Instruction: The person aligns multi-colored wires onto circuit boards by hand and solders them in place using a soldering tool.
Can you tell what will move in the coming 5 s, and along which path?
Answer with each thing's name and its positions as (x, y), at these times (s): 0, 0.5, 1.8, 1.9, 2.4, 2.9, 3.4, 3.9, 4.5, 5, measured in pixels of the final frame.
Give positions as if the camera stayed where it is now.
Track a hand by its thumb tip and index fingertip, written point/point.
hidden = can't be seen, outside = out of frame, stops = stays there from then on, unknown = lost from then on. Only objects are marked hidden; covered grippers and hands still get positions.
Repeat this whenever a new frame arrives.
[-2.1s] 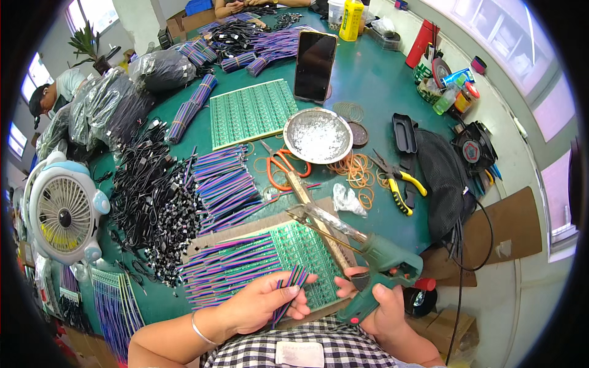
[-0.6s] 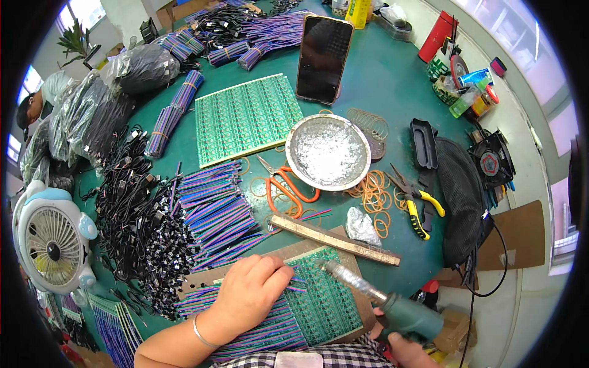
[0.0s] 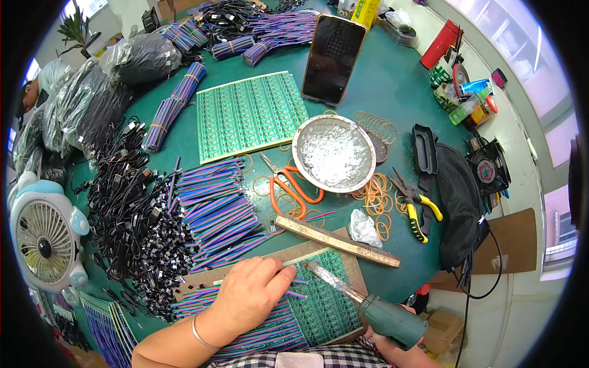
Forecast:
green soldering gun: (377, 312) (370, 311) (382, 315) (382, 315) (372, 315) (396, 306) (391, 312) (374, 317) stops
left hand: (279, 285)/(291, 272) (280, 285)/(289, 271) (281, 285)/(290, 272) (281, 285)/(290, 272) (279, 286)/(290, 272) (278, 287)/(290, 271) (276, 298)/(291, 278) (283, 290)/(291, 277) stops
right hand: (364, 336)/(370, 325) (364, 333)/(375, 312) (374, 344)/(389, 310) (376, 343)/(389, 310) (387, 337)/(389, 309) (387, 328)/(379, 306) (381, 335)/(378, 315) (362, 341)/(376, 312) (361, 334)/(366, 313) (361, 337)/(370, 314)

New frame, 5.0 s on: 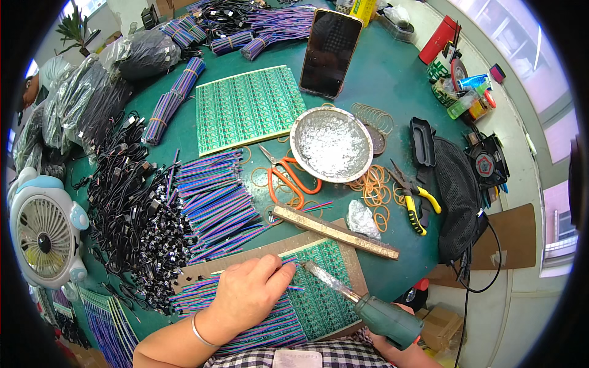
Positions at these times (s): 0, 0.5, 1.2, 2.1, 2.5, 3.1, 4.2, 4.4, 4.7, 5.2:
bunch of multi-colored wires: (294, 287) (294, 287) hidden (296, 281) (296, 269) stops

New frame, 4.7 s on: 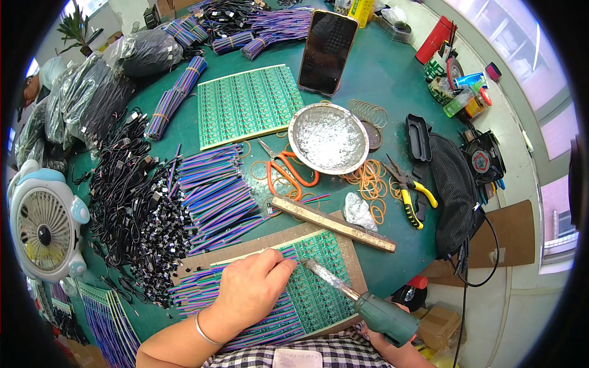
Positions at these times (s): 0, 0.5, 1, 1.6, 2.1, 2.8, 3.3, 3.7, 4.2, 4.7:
green soldering gun: (371, 309) (372, 311) (377, 311) (383, 310) (388, 303) (377, 313) stops
bunch of multi-colored wires: (297, 261) (297, 261) (297, 261) (296, 262) (279, 284) (297, 266) stops
left hand: (284, 275)/(289, 265) (284, 274)/(291, 266) (284, 273)/(290, 266) (284, 273)/(290, 266) (279, 287)/(280, 269) (287, 283)/(295, 272) stops
right hand: (366, 321)/(363, 316) (366, 324)/(363, 318) (369, 322)/(365, 317) (368, 324)/(366, 315) (378, 323)/(373, 307) (367, 328)/(366, 318) (362, 336)/(366, 317) (366, 332)/(365, 325) (366, 332)/(365, 325) (370, 323)/(365, 324)

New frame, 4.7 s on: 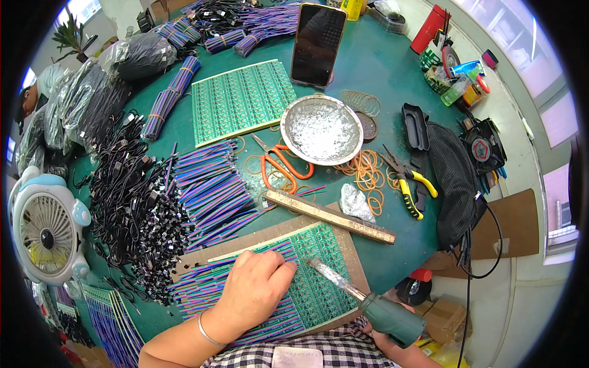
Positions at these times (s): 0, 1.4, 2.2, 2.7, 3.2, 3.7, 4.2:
green soldering gun: (376, 309) (393, 308) (396, 298) (397, 297) (400, 289) (398, 287) (383, 283)
bunch of multi-colored wires: (296, 264) (295, 261) (275, 254) stops
bunch of multi-colored wires: hidden hidden (218, 152) (181, 158) (210, 208) (266, 256) (308, 293)
left hand: (287, 278)/(291, 268) (285, 278)/(291, 269) (213, 174)/(215, 161) (184, 167)/(183, 159) (218, 216)/(225, 199) (268, 265)/(276, 258) (319, 304)/(315, 298)
right hand: (371, 318)/(366, 319) (376, 326)/(374, 309) (394, 309)/(392, 289) (393, 307)/(388, 288) (391, 315)/(394, 290) (387, 315)/(389, 285) (384, 311)/(364, 285)

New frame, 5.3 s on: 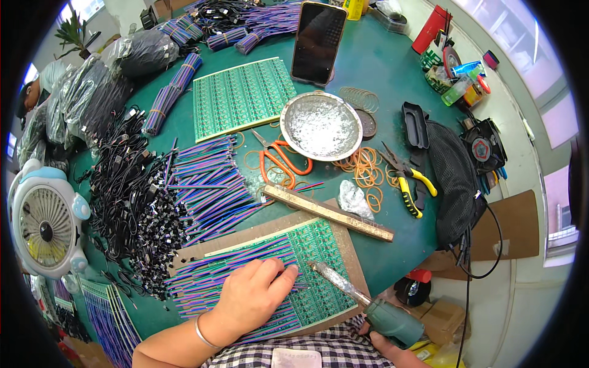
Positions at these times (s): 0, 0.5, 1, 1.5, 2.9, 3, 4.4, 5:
right hand: (363, 334)/(366, 313) (361, 325)/(360, 326) (364, 329)/(364, 333) (365, 327)/(364, 331) (362, 328)/(364, 331) (363, 327)/(364, 330) (361, 338)/(369, 321) (360, 337)/(368, 319)

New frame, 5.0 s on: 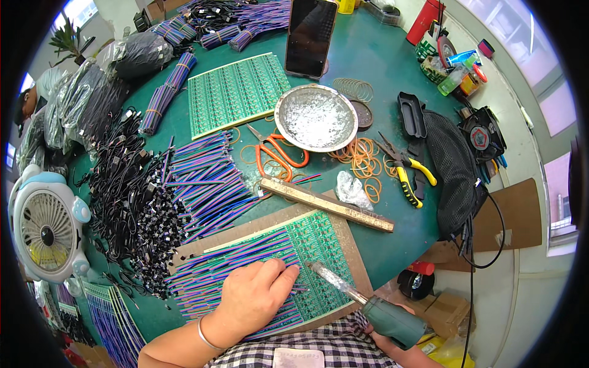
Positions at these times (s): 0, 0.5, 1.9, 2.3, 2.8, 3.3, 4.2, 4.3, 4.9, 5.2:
green soldering gun: (379, 313) (380, 313) (379, 318) (383, 315) (393, 304) (392, 304) (391, 300) (391, 300) (370, 276) (391, 263)
bunch of multi-colored wires: (298, 290) (297, 291) hidden (299, 293) (290, 298) (295, 290) (284, 274) (284, 274) (334, 305) (348, 315)
right hand: (364, 331)/(371, 313) (365, 335)/(374, 307) (369, 332)/(369, 329) (366, 338)/(372, 314) (380, 326)/(377, 308) (381, 325)/(376, 304) (382, 324)/(378, 302) (382, 324)/(378, 301) (340, 307)/(343, 293) (350, 298)/(353, 292)

